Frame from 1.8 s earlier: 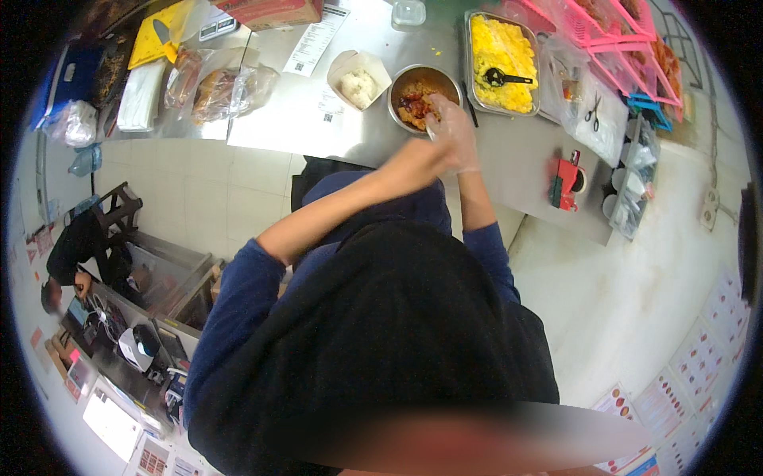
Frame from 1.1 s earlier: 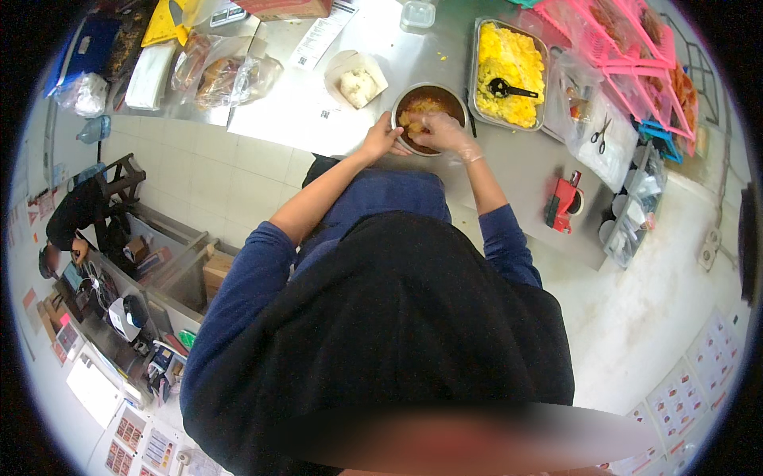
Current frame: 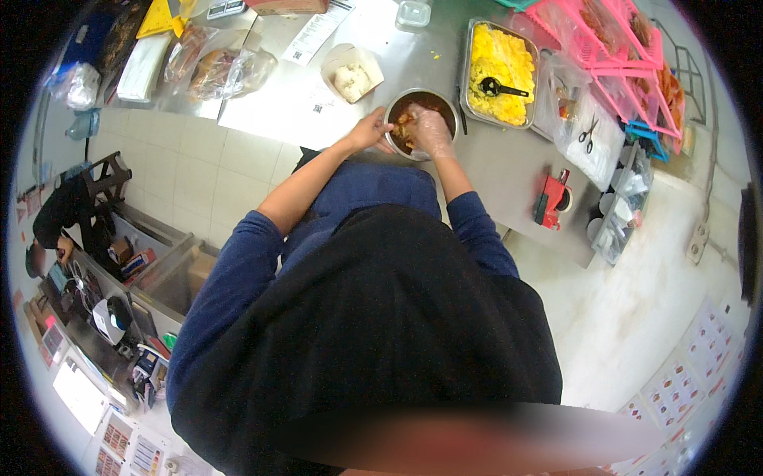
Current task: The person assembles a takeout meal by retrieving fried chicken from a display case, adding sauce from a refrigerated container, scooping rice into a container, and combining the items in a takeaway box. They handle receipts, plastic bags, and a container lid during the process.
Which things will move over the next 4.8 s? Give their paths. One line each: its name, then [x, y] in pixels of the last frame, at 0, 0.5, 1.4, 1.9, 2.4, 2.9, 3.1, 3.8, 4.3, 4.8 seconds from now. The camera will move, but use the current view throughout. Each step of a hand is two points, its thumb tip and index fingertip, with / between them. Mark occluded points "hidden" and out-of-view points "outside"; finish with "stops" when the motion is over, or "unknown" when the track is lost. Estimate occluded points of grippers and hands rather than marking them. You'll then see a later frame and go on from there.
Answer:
steel mixing bowl: [421, 124] [423, 124] [422, 125] [421, 126] [422, 129] [426, 127] [432, 128] [300, 115] [235, 155] [270, 85]
sauced fried chicken pieces: [408, 126] [411, 130] [407, 129] [413, 127] [412, 132] [409, 131] [419, 128] [397, 53] [349, 76] [353, 84]
left hand: [393, 124]/[385, 109] [395, 125]/[392, 112] [394, 123]/[390, 110] [395, 125]/[393, 114] [393, 126]/[393, 112] [398, 123]/[394, 109] [411, 124]/[409, 114] [262, 137]/[256, 126] [213, 181]/[214, 182] [247, 119]/[242, 117]
right hand: [411, 125]/[415, 109] [410, 126]/[414, 107] [412, 135]/[406, 120] [419, 134]/[419, 107] [412, 125]/[417, 113] [412, 142]/[407, 116] [407, 139]/[405, 119] [376, 66]/[381, 33] [350, 75]/[336, 61] [326, 56]/[317, 35]

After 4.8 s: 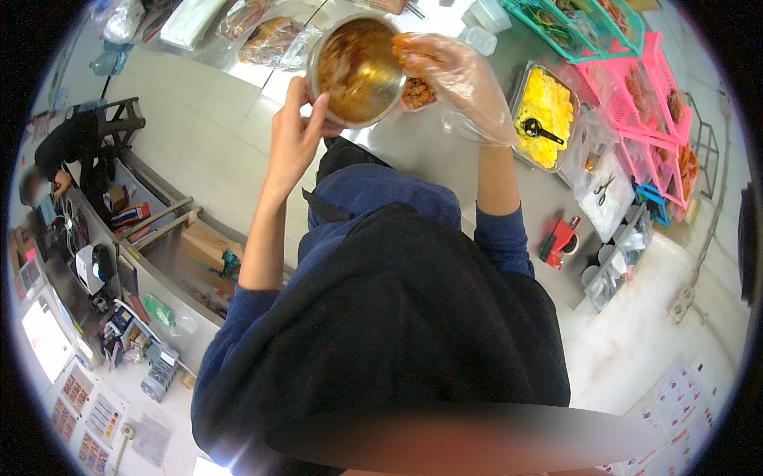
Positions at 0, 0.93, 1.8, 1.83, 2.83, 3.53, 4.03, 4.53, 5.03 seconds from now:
steel mixing bowl: [356, 70] [453, 52] [465, 55] [463, 53] [334, 96] [337, 91] [337, 91] [337, 96] hidden
left hand: [324, 96]/[317, 92] [409, 61]/[406, 44] [421, 70]/[424, 56] [420, 71]/[423, 56] [316, 116]/[305, 116] [346, 121]/[316, 100] [333, 105]/[302, 77] [309, 105]/[297, 97] unknown
right hand: [420, 62]/[414, 39] [439, 58]/[427, 45] [439, 62]/[432, 45] [438, 64]/[428, 48] [425, 84]/[412, 78] [319, 74]/[316, 76] [333, 90]/[340, 83] [402, 140]/[394, 132] [348, 109]/[338, 107]

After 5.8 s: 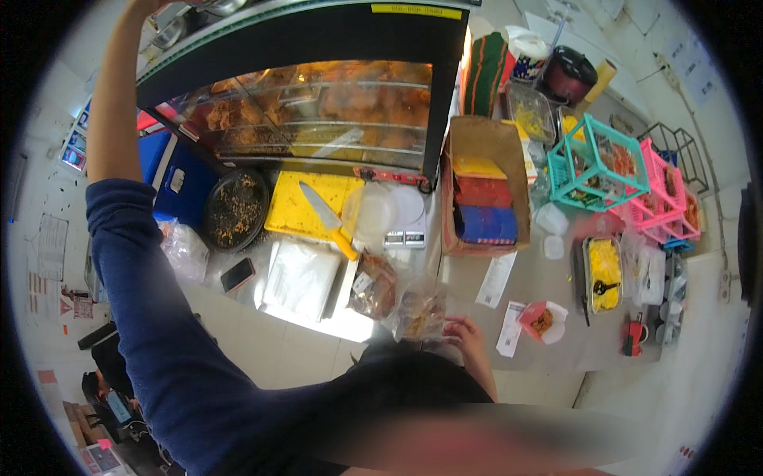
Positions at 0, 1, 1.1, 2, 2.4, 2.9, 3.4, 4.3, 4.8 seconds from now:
sauced fried chicken pieces: [542, 320] [542, 320] [542, 320] [542, 320] [542, 320] [542, 320] [542, 320] [547, 304] hidden
short paper receipt: [511, 328] [511, 328] [508, 328] [561, 320] stops
black pen: [585, 313] [585, 313] [584, 313] [581, 332] [566, 332] [562, 336] [566, 317] [561, 327] [561, 327]
left hand: outside [484, 352]/[478, 347] [494, 341]/[486, 328] [553, 333]/[554, 315] [548, 333]/[550, 315] [548, 334]/[549, 315] [542, 352]/[549, 340] [531, 315]/[540, 289] [524, 327]/[529, 310]
right hand: [454, 326]/[446, 319] [584, 337]/[585, 334] [581, 322]/[587, 319] [580, 321]/[571, 321] [561, 318]/[558, 322] [558, 319]/[556, 322] [556, 339]/[562, 321] [537, 322]/[551, 306] [533, 333]/[537, 322]

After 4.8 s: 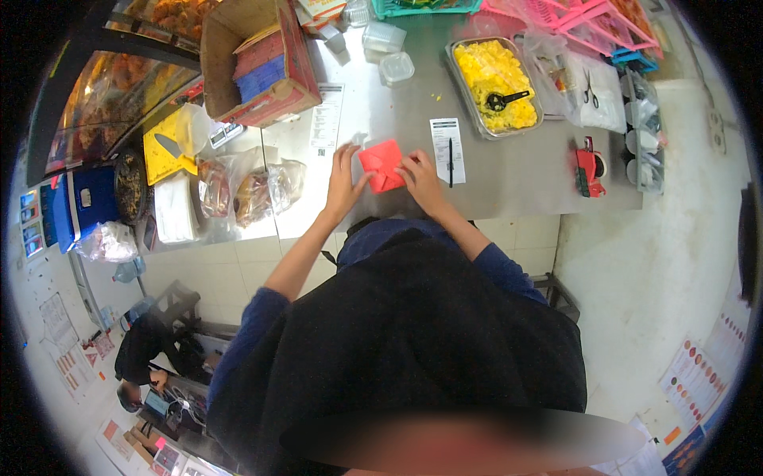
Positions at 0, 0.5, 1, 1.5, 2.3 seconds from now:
red paper takeaway box: [383, 165] [382, 171] [382, 169] [382, 164] [513, 181]
left hand: [370, 172]/[365, 149] [375, 181]/[376, 167] [373, 170]/[373, 161] [369, 171]/[371, 165] [478, 262]/[463, 269]
right hand: [394, 175]/[398, 161] [387, 174]/[388, 167] [385, 170]/[387, 164] [383, 156]/[393, 156] [506, 178]/[507, 138]

